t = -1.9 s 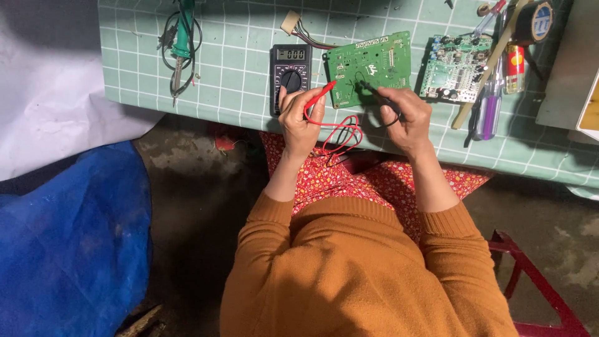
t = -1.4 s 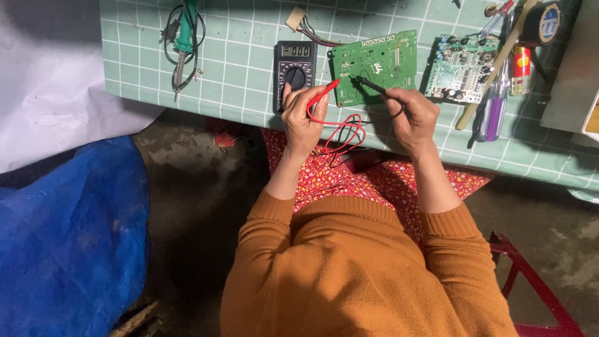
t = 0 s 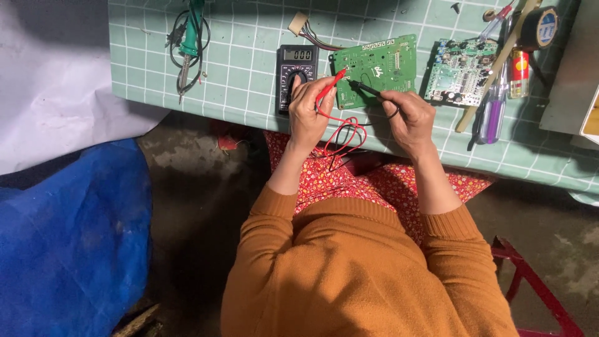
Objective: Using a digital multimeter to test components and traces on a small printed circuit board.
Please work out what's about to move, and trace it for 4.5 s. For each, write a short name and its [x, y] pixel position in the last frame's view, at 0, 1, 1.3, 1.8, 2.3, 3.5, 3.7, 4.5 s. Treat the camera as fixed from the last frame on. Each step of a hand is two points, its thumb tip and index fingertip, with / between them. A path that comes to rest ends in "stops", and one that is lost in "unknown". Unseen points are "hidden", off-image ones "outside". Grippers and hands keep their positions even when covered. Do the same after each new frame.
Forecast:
black multimeter probe: [368, 90] [367, 92] [369, 88] [369, 87] [370, 92] [377, 84] stops
left hand: [334, 91]/[334, 79] [406, 171]/[428, 140] [521, 304]/[555, 298] [528, 308]/[552, 293] [426, 150]/[440, 124] [322, 91]/[322, 79] [328, 91]/[327, 82] [334, 89]/[331, 80]

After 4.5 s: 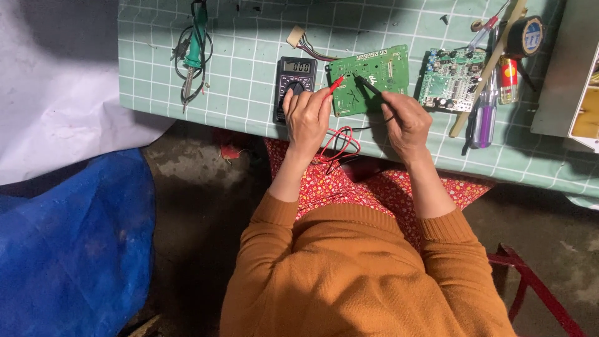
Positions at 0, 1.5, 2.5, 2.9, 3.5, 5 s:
red multimeter probe: [332, 88] [335, 85] [331, 92] [330, 99] [330, 99] [353, 87]
black multimeter probe: [373, 90] [370, 89] [371, 94] [366, 99] [365, 99] [395, 86]
left hand: [331, 98]/[328, 90] [332, 96]/[330, 89] [328, 102]/[326, 96] [327, 108]/[325, 103] [327, 108]/[324, 103] [350, 97]/[348, 87]
right hand: [382, 102]/[383, 93] [381, 102]/[379, 94] [380, 105]/[380, 98] [377, 108]/[375, 102] [378, 109]/[375, 102] [401, 98]/[402, 92]

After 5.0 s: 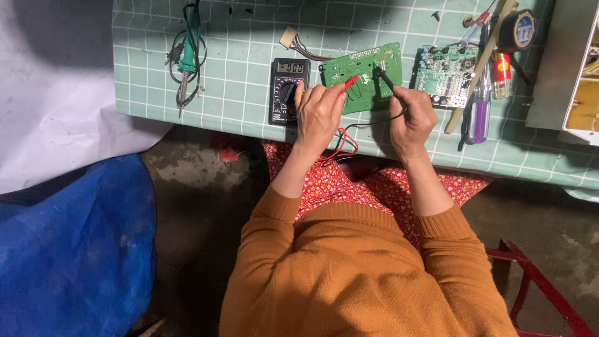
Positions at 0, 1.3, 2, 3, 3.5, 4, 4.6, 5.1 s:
red multimeter probe: [346, 86] [361, 91] [362, 91] [328, 116] [327, 119] [329, 116] stops
black multimeter probe: [388, 83] [402, 89] [400, 90] [396, 103] stops
left hand: [344, 96]/[341, 86] [359, 102]/[357, 91] [358, 102]/[358, 92] [328, 120]/[327, 114] stops
right hand: [395, 95]/[395, 90] [410, 105]/[411, 94] [405, 103]/[404, 96] [418, 108]/[407, 105] stops

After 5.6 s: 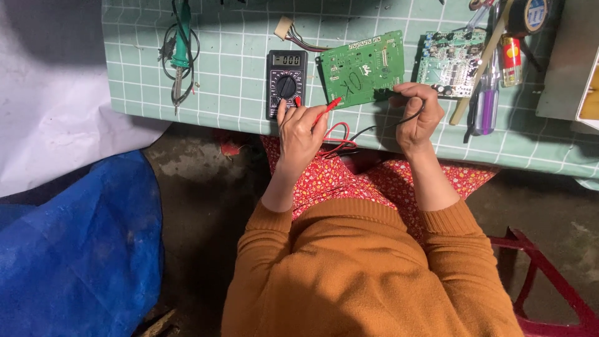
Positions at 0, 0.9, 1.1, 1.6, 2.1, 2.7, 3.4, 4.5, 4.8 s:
red multimeter probe: [328, 109] [328, 108] [326, 109] [333, 96] [347, 82] [351, 78] stops
black multimeter probe: [392, 92] [393, 92] [392, 92] [395, 82] [392, 81] [400, 78] stops
left hand: [327, 116]/[324, 110] [327, 116]/[325, 110] [325, 115]/[324, 109] [329, 107]/[329, 98] [342, 94]/[340, 83] [347, 90]/[344, 79] stops

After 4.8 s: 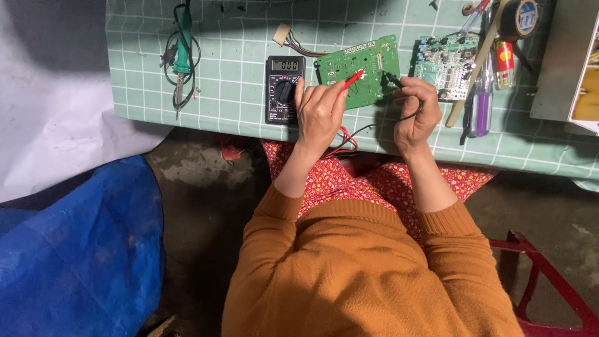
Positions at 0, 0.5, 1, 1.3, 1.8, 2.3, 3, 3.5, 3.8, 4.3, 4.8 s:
red multimeter probe: [350, 81] [350, 81] [350, 82] [350, 82] [339, 86] [313, 96] [320, 94] stops
black multimeter probe: [396, 81] [396, 81] [396, 82] [396, 82] [396, 82] [398, 99] [371, 88] [368, 83] stops
left hand: [345, 93]/[343, 83] [345, 93]/[342, 83] [346, 95]/[344, 83] [345, 94]/[343, 84] [334, 96]/[334, 88] [313, 104]/[312, 94] [319, 103]/[319, 93] stops
right hand: [414, 97]/[405, 91] [413, 97]/[405, 91] [412, 98]/[405, 92] [414, 97]/[406, 93] [413, 97]/[405, 93] [413, 109]/[407, 91] [378, 103]/[380, 90] [377, 97]/[378, 85] stops

